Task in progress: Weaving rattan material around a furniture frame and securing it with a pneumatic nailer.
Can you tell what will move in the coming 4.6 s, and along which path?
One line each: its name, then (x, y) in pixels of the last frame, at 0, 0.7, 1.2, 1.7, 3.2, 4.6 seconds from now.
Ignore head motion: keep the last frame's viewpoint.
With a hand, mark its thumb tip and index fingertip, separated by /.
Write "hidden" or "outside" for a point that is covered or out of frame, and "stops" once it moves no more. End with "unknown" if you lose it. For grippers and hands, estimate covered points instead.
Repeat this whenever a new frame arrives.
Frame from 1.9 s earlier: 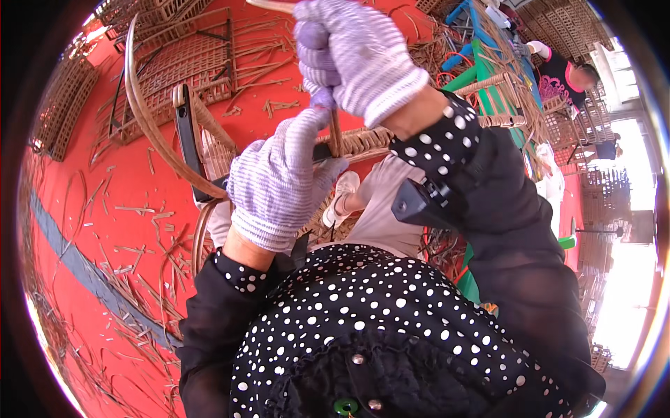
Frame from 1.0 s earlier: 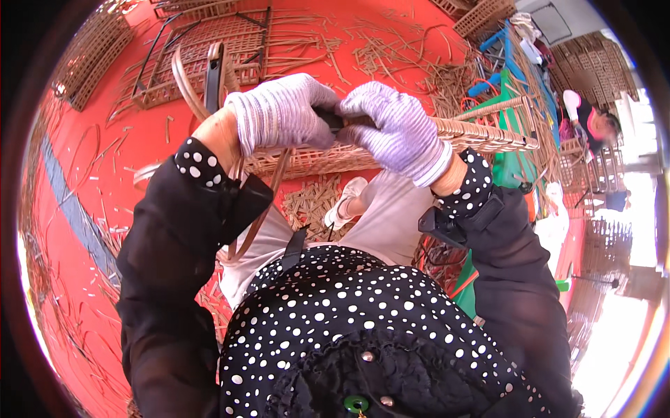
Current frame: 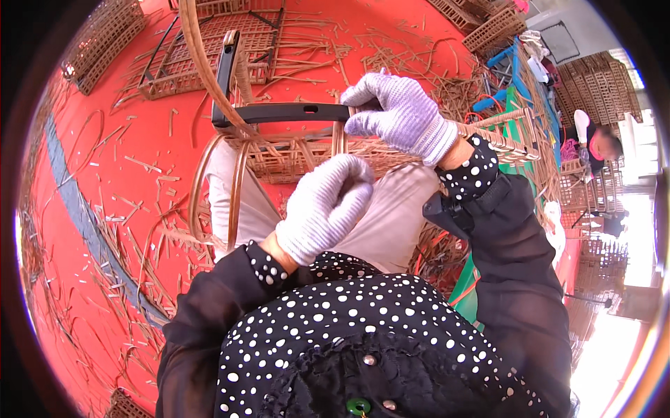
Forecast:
rattan-woven furniture frame: (361, 149) (391, 152) (368, 152) (370, 156) (365, 154) (376, 159)
short tan rattan strip: (339, 141) (348, 97) (334, 89) (341, 141) (340, 133) (341, 144)
left hand: (364, 189)/(364, 179) (362, 76)/(353, 61) (324, 171)/(314, 142) (350, 151)/(348, 175) (334, 142)/(332, 177) (326, 167)/(327, 140)
right hand: (348, 127)/(346, 104) (351, 142)/(360, 112) (348, 135)/(354, 123) (350, 137)/(350, 117) (343, 146)/(342, 124) (331, 161)/(346, 141)

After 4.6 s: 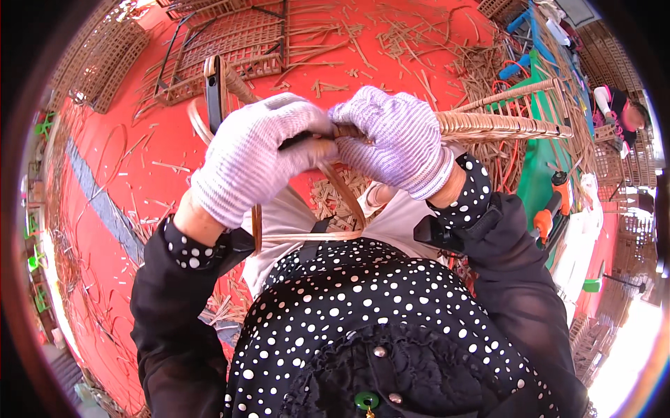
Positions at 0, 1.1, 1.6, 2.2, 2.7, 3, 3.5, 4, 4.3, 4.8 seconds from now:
rattan-woven furniture frame: (377, 141) (441, 96) (460, 98) (421, 102) (411, 83) (421, 69) (424, 71) (424, 72) (422, 70) (422, 76)
orange pneumatic nailer: (553, 204) hidden (549, 207) (570, 206) (504, 159) (412, 169) (379, 172) (379, 166) (378, 161) (481, 144)
short tan rattan strip: (337, 131) hidden hidden (371, 100) (354, 55) stops
left hand: (324, 158)/(320, 130) (349, 102)/(359, 78) (332, 79)/(319, 83) (374, 90)/(365, 95) (349, 40)/(345, 45) stops
right hand: (330, 149)/(344, 126) (536, 115)/(551, 102) (550, 202)/(555, 207) (562, 205)/(564, 198) (464, 181)/(479, 153) (412, 158)/(392, 140) (371, 170)/(373, 143) (374, 166)/(375, 140) (371, 168)/(376, 138) (446, 175)/(463, 142)

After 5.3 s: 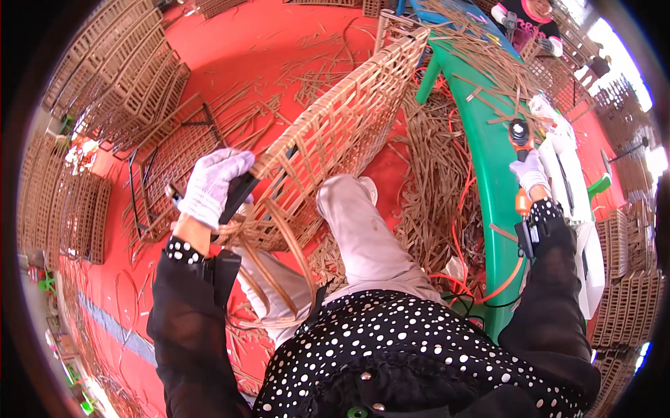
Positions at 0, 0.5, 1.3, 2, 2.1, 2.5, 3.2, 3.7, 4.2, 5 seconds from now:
rattan-woven furniture frame: (330, 141) (359, 132) (313, 152) (300, 188) (300, 190) (300, 192) (311, 177) (302, 188) (294, 205) (295, 219)
orange pneumatic nailer: (522, 162) (496, 148) stops
red-handled snips: hidden hidden (557, 206) (305, 173) (302, 177) (315, 160) hidden hidden hidden hidden
short tan rattan strip: (256, 167) (260, 171) (266, 177) (271, 185) (271, 186) (268, 181) hidden hidden hidden hidden
long tan rattan strip: (299, 256) (299, 256) (299, 256) (299, 256) (299, 256) (299, 256) (299, 256) (308, 271) (202, 124) (176, 166)
left hand: (241, 171)/(241, 159) (219, 164)/(219, 167) (272, 212)/(266, 192) (262, 187)/(261, 183) (261, 188)/(261, 183) (257, 187)/(258, 179) (250, 217)/(237, 179) (232, 223)/(228, 193) (271, 227)/(241, 208) (276, 242)/(257, 215)
right hand: (510, 160)/(524, 148) (542, 191)/(552, 193) (548, 212)/(558, 198) (344, 173)/(310, 131) (342, 176)/(306, 134) (348, 160)/(329, 131) (493, 171)/(502, 148) (278, 248)/(255, 241) (232, 156)/(251, 197) (199, 178)/(213, 184)

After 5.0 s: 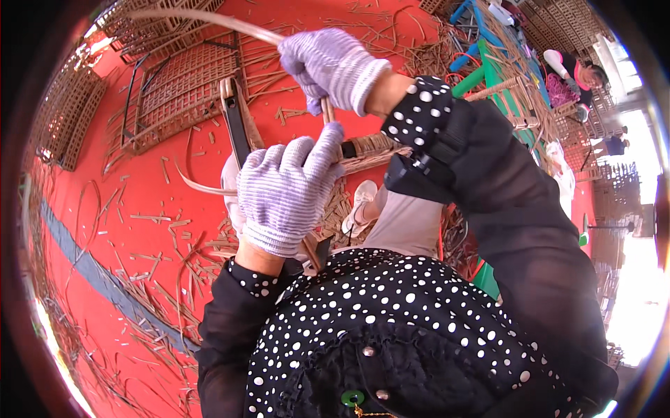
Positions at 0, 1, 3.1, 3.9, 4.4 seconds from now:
rattan-woven furniture frame: (372, 152) (394, 136) (401, 176) (430, 155) (419, 156)
long tan rattan strip: (267, 37) (327, 142) (389, 108) (333, 150) (387, 96)
left hand: (334, 168)/(333, 131) (314, 154)/(313, 124) (377, 178)/(365, 183) (335, 168)/(322, 183) (370, 163)/(369, 175)
right hand: (276, 66)/(288, 79) (330, 152)/(321, 168) (418, 162)/(407, 147) (523, 191)/(529, 193) (528, 183)/(529, 175)

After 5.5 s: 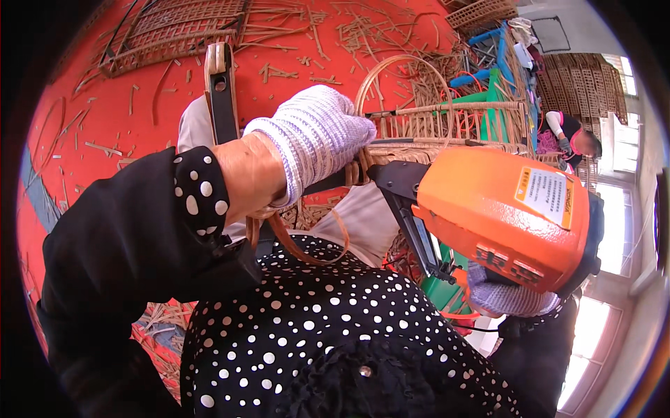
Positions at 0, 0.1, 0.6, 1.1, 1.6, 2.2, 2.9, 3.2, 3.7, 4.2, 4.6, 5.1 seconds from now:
rattan-woven furniture frame: (393, 146) (397, 148) (402, 148) (387, 130) (383, 135) (377, 127) (370, 132) (353, 135) (360, 125) stops
red-handled snips: hidden hidden hidden hidden hidden (465, 280) (506, 217) (424, 130) (390, 132) (478, 149) (403, 290) (513, 265)
long tan rattan strip: (403, 60) (408, 60) (402, 59) (400, 47) (369, 125) (323, 202) (289, 115) (318, 111) (278, 101) (233, 105) (454, 223) (487, 263)
left hand: (370, 132)/(352, 144) (371, 132)/(351, 144) (369, 134)/(355, 147) (367, 107)/(353, 119) (349, 117)/(340, 116) (326, 182)/(340, 137) (332, 100)/(332, 87) (350, 83)/(341, 86) (353, 86)/(345, 89) (369, 83)/(364, 88) (410, 78)/(394, 76) (486, 275)/(504, 245)
right hand: (530, 261)/(527, 255) (529, 258)/(524, 250) (515, 243)/(509, 220) (475, 265)/(476, 248) (483, 221)/(489, 220) (482, 271)/(484, 275) (497, 230)/(509, 213) (438, 149)/(441, 105) (417, 146)/(401, 101) (464, 202)/(453, 146) (475, 378)/(447, 337) (510, 253)/(510, 249)

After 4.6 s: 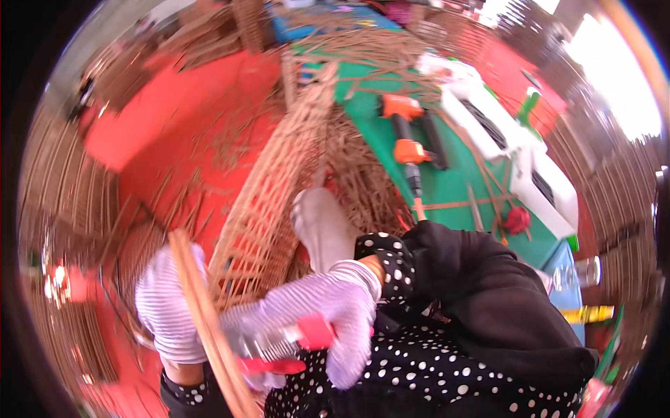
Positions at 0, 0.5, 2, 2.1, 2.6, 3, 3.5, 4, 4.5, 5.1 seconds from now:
rattan-woven furniture frame: (270, 204) (270, 204) (276, 194) (276, 191) (276, 192) (280, 186) (243, 190) (246, 200) (252, 193) (245, 182)
red-handled snips: (274, 348) (489, 140) (496, 182) stops
metal weaving pick tool: (474, 209) (474, 209) (481, 217) (478, 207) (415, 188) (274, 153) (257, 137) (269, 269) (262, 266) (261, 238)
long tan rattan strip: (209, 324) (458, 177) (481, 208) stops
left hand: (180, 261)/(187, 255) (406, 233)/(396, 187) (204, 275)/(201, 279) (207, 278)/(202, 278) (207, 277)/(200, 277) (218, 288)/(208, 286) (217, 241)/(217, 250) (239, 258)/(220, 232) (246, 253)/(213, 219) (246, 260)/(207, 220)
right hand: (360, 393)/(255, 377) (473, 137)/(473, 131) (477, 226)/(483, 220) (479, 221)/(483, 217) (415, 168)/(407, 174) (270, 158)/(267, 162) (260, 143)/(259, 156) (287, 276)/(281, 278) (267, 267)/(263, 275) (278, 253)/(281, 251)

